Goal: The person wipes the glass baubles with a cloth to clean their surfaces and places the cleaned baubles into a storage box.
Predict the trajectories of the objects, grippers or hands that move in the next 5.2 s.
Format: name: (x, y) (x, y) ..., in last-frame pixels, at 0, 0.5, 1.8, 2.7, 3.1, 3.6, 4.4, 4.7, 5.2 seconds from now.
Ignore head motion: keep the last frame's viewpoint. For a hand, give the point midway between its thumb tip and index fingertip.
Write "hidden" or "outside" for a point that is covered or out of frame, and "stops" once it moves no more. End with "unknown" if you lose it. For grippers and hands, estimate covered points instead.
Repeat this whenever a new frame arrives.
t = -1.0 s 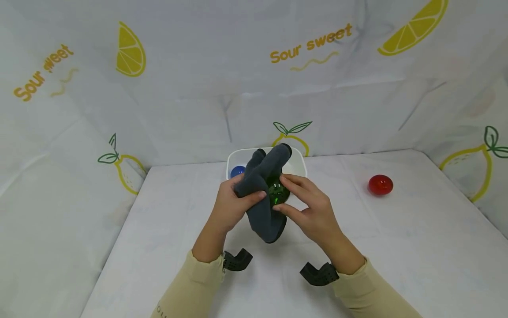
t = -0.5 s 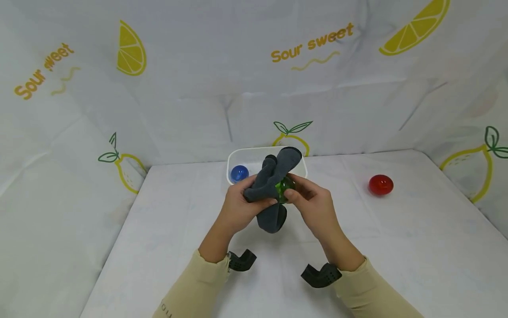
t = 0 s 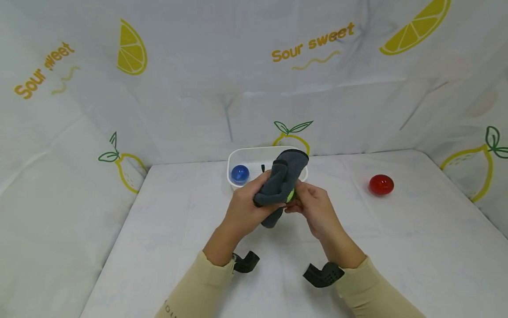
dark gray cloth: (279, 183) (271, 184) (269, 190) (266, 195) (266, 191) (266, 194) stops
green glass bauble: (291, 193) (286, 185) (285, 186) (281, 186) (280, 187) (281, 189) (283, 194) (284, 196) (285, 191)
left hand: (286, 189) (280, 185) (280, 188) (274, 186) (278, 186) stops
right hand: (295, 184) (294, 183) (291, 188) (290, 191) (288, 192) (287, 194) (287, 196) (286, 196) (291, 196)

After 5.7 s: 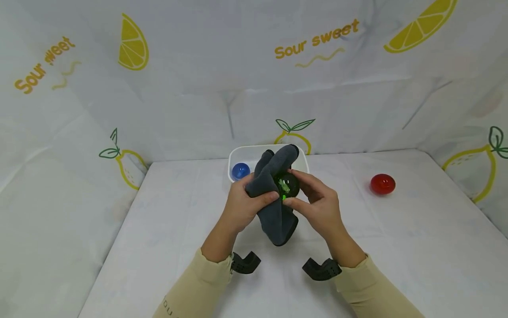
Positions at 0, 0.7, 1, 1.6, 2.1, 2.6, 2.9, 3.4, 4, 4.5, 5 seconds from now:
left hand: (282, 185) (283, 186) (281, 184) (280, 184) (277, 182) (281, 183) (284, 185) (287, 189) (279, 185) (272, 179) (275, 180)
right hand: (294, 188) (288, 193) (290, 191) (291, 186) (292, 189) (291, 186) (293, 185) (294, 184) (292, 186) (285, 194) (287, 192)

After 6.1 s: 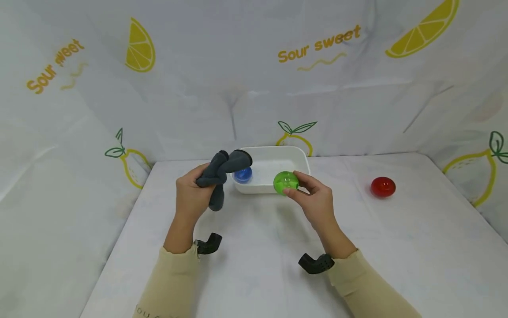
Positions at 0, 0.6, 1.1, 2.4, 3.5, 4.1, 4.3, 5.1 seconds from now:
dark gray cloth: (221, 173) (211, 192) hidden (213, 193) (213, 192) (213, 192) (212, 191) (209, 191)
green glass bauble: (286, 184) (289, 173) (275, 174) (267, 179) stops
red glass bauble: (383, 186) (383, 186) (383, 186) (383, 186) (383, 188) (382, 187) (376, 185) (321, 174)
left hand: (224, 171) (218, 194) unknown
right hand: (295, 181) (298, 169) (283, 171) (280, 169) (394, 188) (393, 188) (385, 185) (325, 171)

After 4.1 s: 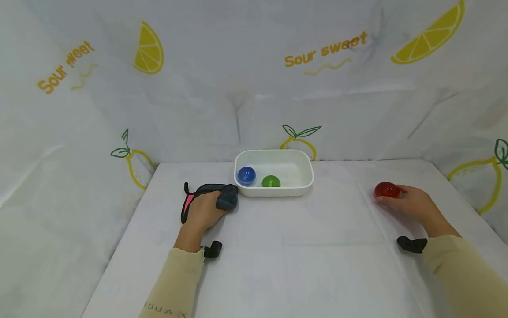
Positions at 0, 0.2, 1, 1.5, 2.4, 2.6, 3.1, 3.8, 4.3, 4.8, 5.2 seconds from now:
dark gray cloth: (217, 193) (216, 193) (213, 193) (229, 177) (275, 190) (277, 190) (273, 190) (274, 189) (271, 194) (276, 190) (271, 187)
red glass bauble: (387, 192) (380, 190) (326, 177) (304, 180) (289, 191) (291, 188) (287, 184) (289, 187) (286, 194) (290, 189) (284, 192)
left hand: (230, 203) (230, 204) (219, 192) (227, 172) (288, 187) (290, 186) (281, 177) (283, 183) (280, 185) (284, 185) (277, 178)
right hand: (397, 193) (389, 190) (329, 175) (304, 180) (292, 193) (295, 192) (293, 188) (294, 191) (289, 198) (292, 190) (288, 194)

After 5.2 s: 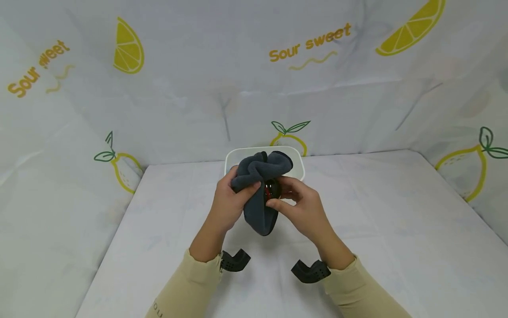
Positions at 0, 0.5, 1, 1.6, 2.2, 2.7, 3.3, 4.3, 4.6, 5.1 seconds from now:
left hand: (265, 176) (268, 177) (271, 178) (268, 179) (272, 184) (268, 182) (267, 182) (262, 180) (266, 181) (275, 183)

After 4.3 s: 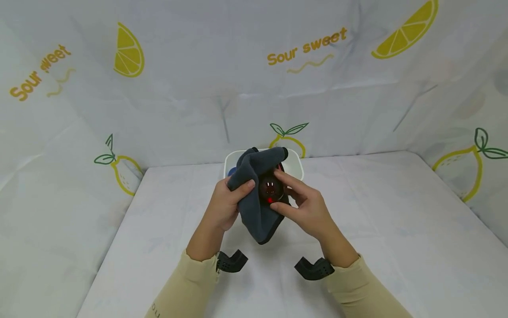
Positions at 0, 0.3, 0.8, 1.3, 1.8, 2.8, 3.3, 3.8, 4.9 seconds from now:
dark gray cloth: (255, 191) (257, 189) (262, 187) (260, 189) (259, 191) (268, 189) (263, 188) (260, 187) (265, 188)
left hand: (261, 181) (265, 182) (274, 184) (270, 185) (267, 183) (279, 191) (272, 186) (268, 184) (272, 186)

